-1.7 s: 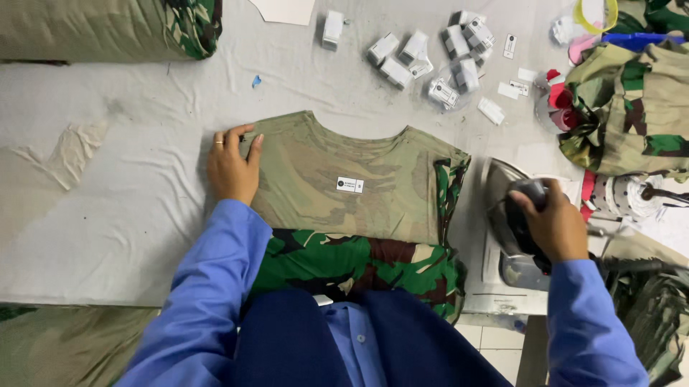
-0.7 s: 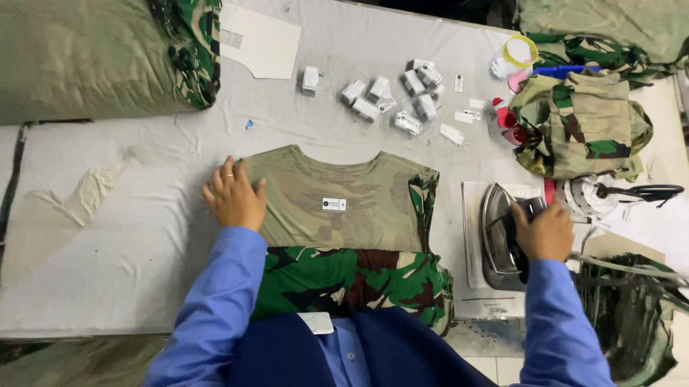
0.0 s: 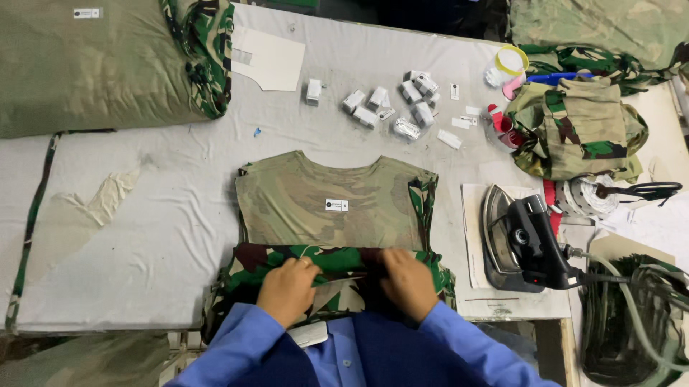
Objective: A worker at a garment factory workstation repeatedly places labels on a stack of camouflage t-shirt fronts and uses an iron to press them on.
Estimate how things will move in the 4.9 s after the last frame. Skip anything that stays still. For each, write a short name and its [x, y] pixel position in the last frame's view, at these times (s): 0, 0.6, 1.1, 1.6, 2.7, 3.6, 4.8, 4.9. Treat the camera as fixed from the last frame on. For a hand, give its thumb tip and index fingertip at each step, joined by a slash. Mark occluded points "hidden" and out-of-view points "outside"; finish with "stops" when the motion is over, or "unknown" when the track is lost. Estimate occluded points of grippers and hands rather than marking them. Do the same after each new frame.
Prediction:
camouflage t-shirt panel: [336, 269] [343, 222] [340, 210] stops
small white label: hidden hidden hidden [409, 123] [343, 195] stops
left hand: [309, 287]/[315, 275] [296, 177]/[278, 173] [311, 175]/[307, 152] [325, 201]/[318, 170] [333, 200]/[296, 164] [267, 168]/[257, 156] [278, 181]/[264, 159] [307, 203]/[304, 185]
right hand: [388, 280]/[383, 263] [399, 187]/[408, 183] [385, 191]/[388, 180] [411, 132]/[413, 121] [349, 201]/[368, 186] [515, 199]/[533, 192] [489, 203]/[511, 172] [395, 254]/[394, 233]

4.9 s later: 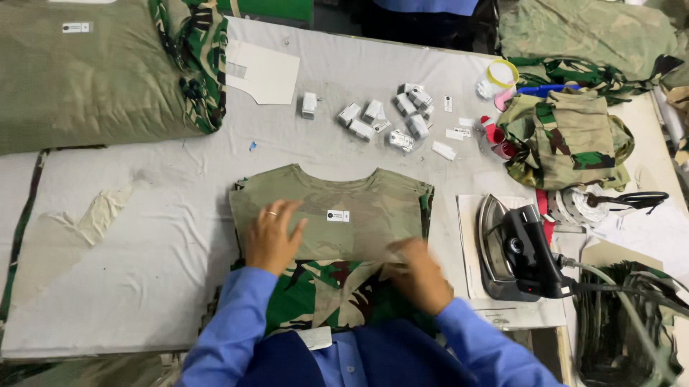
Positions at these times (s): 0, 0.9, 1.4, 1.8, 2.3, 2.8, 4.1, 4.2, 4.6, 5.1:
camouflage t-shirt panel: hidden [345, 292] [346, 296] [338, 280] [330, 265] [334, 238] [334, 228] stops
left hand: [304, 222]/[300, 203] [341, 308]/[337, 306] [335, 307]/[319, 297] [327, 283]/[320, 283] [299, 268]/[296, 256] [264, 198]/[258, 191] [334, 243]/[330, 214] [298, 212]/[281, 185] [312, 217]/[301, 189] [311, 217]/[301, 190]
right hand: [392, 271]/[391, 251] [351, 309]/[354, 305] [375, 317]/[378, 303] [351, 286]/[357, 281] [350, 275]/[357, 267] [402, 204]/[413, 199] [404, 147]/[401, 132] [408, 143]/[403, 136] [405, 147]/[404, 137] [389, 151]/[398, 138]

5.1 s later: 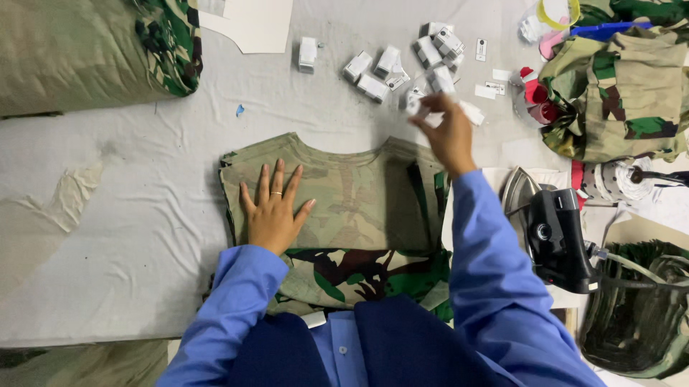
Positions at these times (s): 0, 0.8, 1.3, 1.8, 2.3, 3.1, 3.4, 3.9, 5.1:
black steam iron: [548, 231] [548, 231] [548, 231] [519, 216] [353, 193] [546, 230] stops
camouflage t-shirt panel: hidden hidden hidden hidden hidden [322, 262] [344, 234] [341, 219] [340, 214]
small white label: [418, 108] [341, 194] [343, 193] [342, 195] [342, 195] [342, 195] [342, 195] hidden hidden
left hand: [313, 202]/[300, 169] [328, 202]/[280, 161] [330, 200]/[288, 161] [248, 163]/[241, 152] [230, 178]/[210, 157] [297, 234]/[292, 232] [298, 208]/[274, 195] [282, 171]/[273, 165] [329, 207]/[324, 172]
right hand: [408, 121]/[420, 103] [352, 199]/[375, 184] [359, 197]/[380, 181] [513, 188]/[530, 178] [317, 207]/[318, 175] [314, 297]/[326, 244] [419, 212]/[417, 196] [409, 171]/[417, 168] [429, 107]/[432, 88]

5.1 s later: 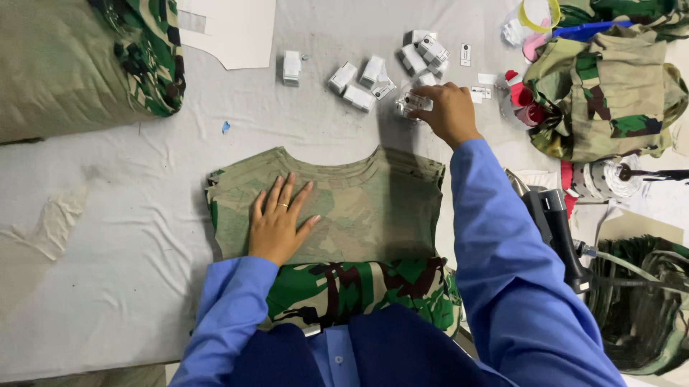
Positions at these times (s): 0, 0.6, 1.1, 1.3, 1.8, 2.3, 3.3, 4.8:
black steam iron: [547, 228] [547, 228] [547, 228] [547, 228] [547, 228] [547, 228] [463, 210] [543, 234]
small white label: [419, 102] [425, 91] [334, 210] [332, 212] [333, 213] [332, 213] [332, 213] hidden
left hand: [317, 220]/[311, 185] [316, 219]/[310, 185] [297, 210]/[256, 179] [320, 219]/[271, 178] [323, 223]/[272, 176] [298, 207]/[254, 176] [231, 183]/[223, 179] [267, 185]/[261, 183]
right hand: [413, 114]/[416, 95] [413, 102]/[428, 86] [344, 214]/[361, 192] [341, 215]/[363, 191] [342, 217]/[364, 191] [470, 183]/[511, 175] [450, 182]/[464, 171] [410, 182]/[412, 179]

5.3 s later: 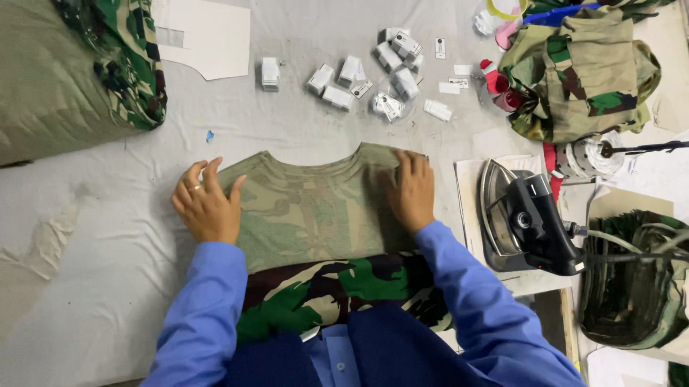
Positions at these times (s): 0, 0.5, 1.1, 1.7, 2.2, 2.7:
small white label: hidden hidden hidden [397, 94] [394, 85] [328, 208]
left hand: [242, 177]/[218, 161] [293, 213]/[278, 181] [291, 212]/[276, 180] [291, 211]/[275, 179] [292, 211]/[275, 177] [278, 214]/[235, 191]
right hand: [382, 174]/[395, 150] [391, 113]/[394, 97] [399, 112]/[399, 100] [397, 100]/[397, 90] [397, 85]/[393, 81] [337, 212]/[358, 202]

